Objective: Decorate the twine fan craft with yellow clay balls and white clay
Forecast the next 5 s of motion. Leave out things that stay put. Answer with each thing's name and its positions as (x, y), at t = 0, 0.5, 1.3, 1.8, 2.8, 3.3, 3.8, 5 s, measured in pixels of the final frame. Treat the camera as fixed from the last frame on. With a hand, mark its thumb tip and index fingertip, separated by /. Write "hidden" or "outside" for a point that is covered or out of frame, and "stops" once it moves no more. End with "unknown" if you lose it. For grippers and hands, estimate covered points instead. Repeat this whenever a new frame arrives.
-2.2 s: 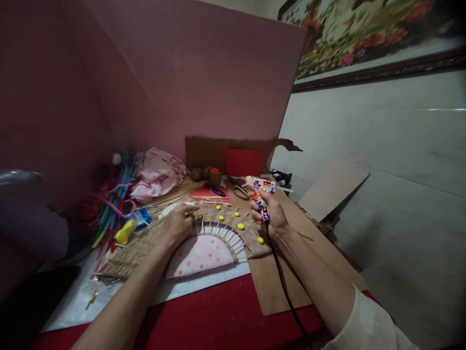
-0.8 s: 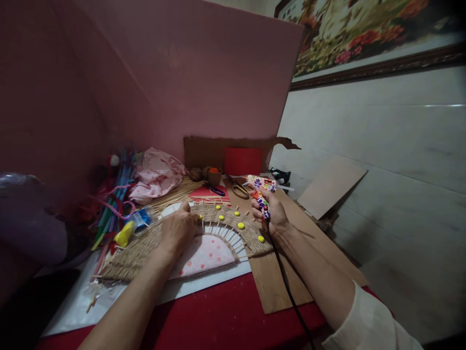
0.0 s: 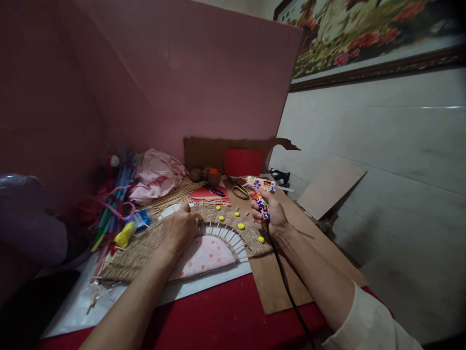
floral hot glue gun: (260, 191) (260, 190) (237, 205) (237, 204) (236, 206) (238, 205) hidden (247, 196)
yellow clay strip: hidden hidden (220, 217) (223, 217) (223, 220) (225, 219) (223, 221) (208, 218)
left hand: (194, 214)/(197, 217) (188, 213)/(194, 203) (222, 215)/(220, 212) (226, 218)/(221, 218) (223, 213)/(219, 215) (225, 215)/(221, 217) (229, 222)/(222, 221) (225, 214)/(218, 213)
right hand: (259, 189)/(252, 193) (259, 189)/(252, 194) (223, 226)/(221, 223) (226, 222)/(225, 216) stops

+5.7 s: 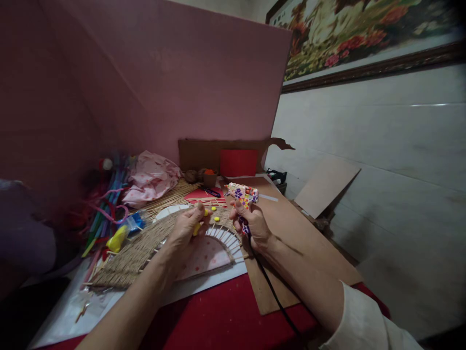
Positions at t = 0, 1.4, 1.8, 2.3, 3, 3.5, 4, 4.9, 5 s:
floral hot glue gun: (242, 196) (243, 197) (228, 202) (199, 197) (188, 195) (186, 200) stops
yellow clay strip: (197, 229) (194, 232) (171, 220) (162, 219) stops
small yellow clay ball: (206, 212) (202, 212) (178, 201) (161, 206) (153, 205) stops
left hand: (210, 207)/(212, 213) (205, 204)/(211, 214) (181, 195)/(180, 203) (160, 194)/(166, 203) (143, 193)/(159, 205) stops
right hand: (234, 202)/(233, 209) (236, 200)/(234, 207) (220, 210)/(225, 217) (189, 203)/(203, 209) (178, 193)/(194, 207) (174, 206)/(189, 214) unknown

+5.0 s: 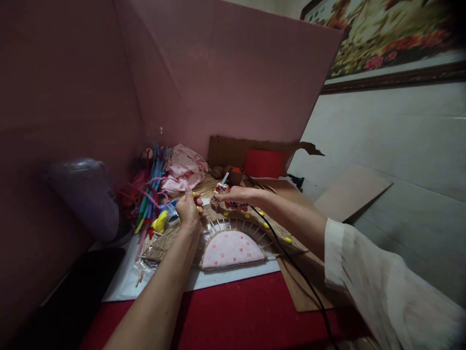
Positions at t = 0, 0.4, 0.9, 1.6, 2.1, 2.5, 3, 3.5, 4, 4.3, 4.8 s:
floral hot glue gun: (222, 193) (222, 193) (222, 193) (225, 189) (246, 170) (284, 184) (290, 188) stops
left hand: (189, 183)/(199, 195) (190, 182)/(198, 195) (191, 182)/(198, 195) (200, 185)/(200, 194) (209, 193)/(204, 193) (210, 202)/(210, 199) (207, 203)/(210, 201) (209, 203)/(210, 201) (204, 204)/(210, 199) (209, 204)/(211, 205) (211, 206)/(211, 208)
right hand: (210, 197)/(223, 206) (211, 198)/(224, 206) (211, 198)/(227, 206) (218, 187)/(227, 202) (250, 165)/(240, 183) (291, 181)/(274, 193) (298, 187)/(280, 195) stops

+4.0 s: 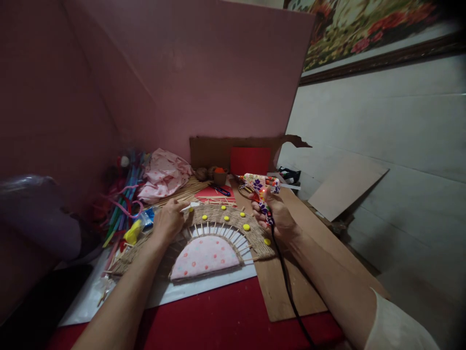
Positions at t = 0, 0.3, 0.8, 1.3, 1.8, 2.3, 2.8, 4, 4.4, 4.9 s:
floral hot glue gun: (261, 188) (261, 188) (261, 187) (261, 189) (261, 188) (261, 188) (264, 187) (260, 189) (235, 211) (246, 199)
twine fan craft: (201, 236) (201, 236) (201, 236) (201, 236) (201, 236) (201, 236) (201, 236) (217, 243) stops
small yellow clay ball: hidden hidden hidden (190, 211) (199, 212) (210, 214) stops
left hand: (181, 211)/(189, 204) (187, 211)/(191, 210) (189, 212)/(192, 213) (183, 212)/(190, 205) (186, 212)/(191, 212) (181, 205)/(185, 194) unknown
right hand: (266, 187)/(253, 196) (266, 188)/(253, 196) (266, 188)/(253, 196) (266, 188)/(254, 196) (266, 188)/(254, 196) (266, 189)/(253, 197) (269, 190)/(255, 196) (266, 190)/(252, 198) (236, 215)/(230, 227) (251, 201)/(242, 212)

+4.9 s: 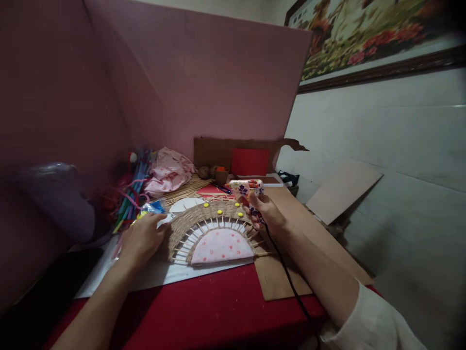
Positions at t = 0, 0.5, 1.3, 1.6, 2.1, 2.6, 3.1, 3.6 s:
floral hot glue gun: (246, 192) (273, 175) (277, 174) (278, 173) (278, 172) (271, 177) (239, 202) (227, 197)
twine fan craft: (218, 230) (215, 229) (217, 228) (216, 227) (220, 223) (241, 227) (234, 228) (234, 228)
left hand: (168, 220)/(168, 217) (248, 260)/(254, 252) (246, 251)/(248, 250) (242, 252)/(246, 246) (255, 244)/(255, 243) (281, 267)/(282, 262) (186, 220)/(186, 227) (189, 211)/(191, 214)
right hand: (250, 193)/(242, 204) (282, 171)/(265, 181) (285, 170)/(266, 177) (285, 170)/(267, 178) (284, 171)/(268, 180) (275, 174)/(261, 182) (239, 198)/(234, 214) (226, 196)/(224, 210)

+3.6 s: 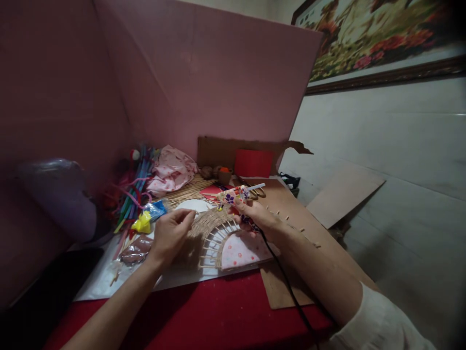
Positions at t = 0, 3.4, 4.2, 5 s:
floral hot glue gun: (234, 200) (237, 220) (250, 206) (249, 207)
left hand: (193, 213)/(195, 216) (228, 233)/(221, 229) (231, 226)/(228, 234) (230, 223)/(227, 234)
right hand: (233, 199)/(230, 213) (227, 233)/(228, 225) (231, 223)/(231, 220) (232, 224)/(232, 218)

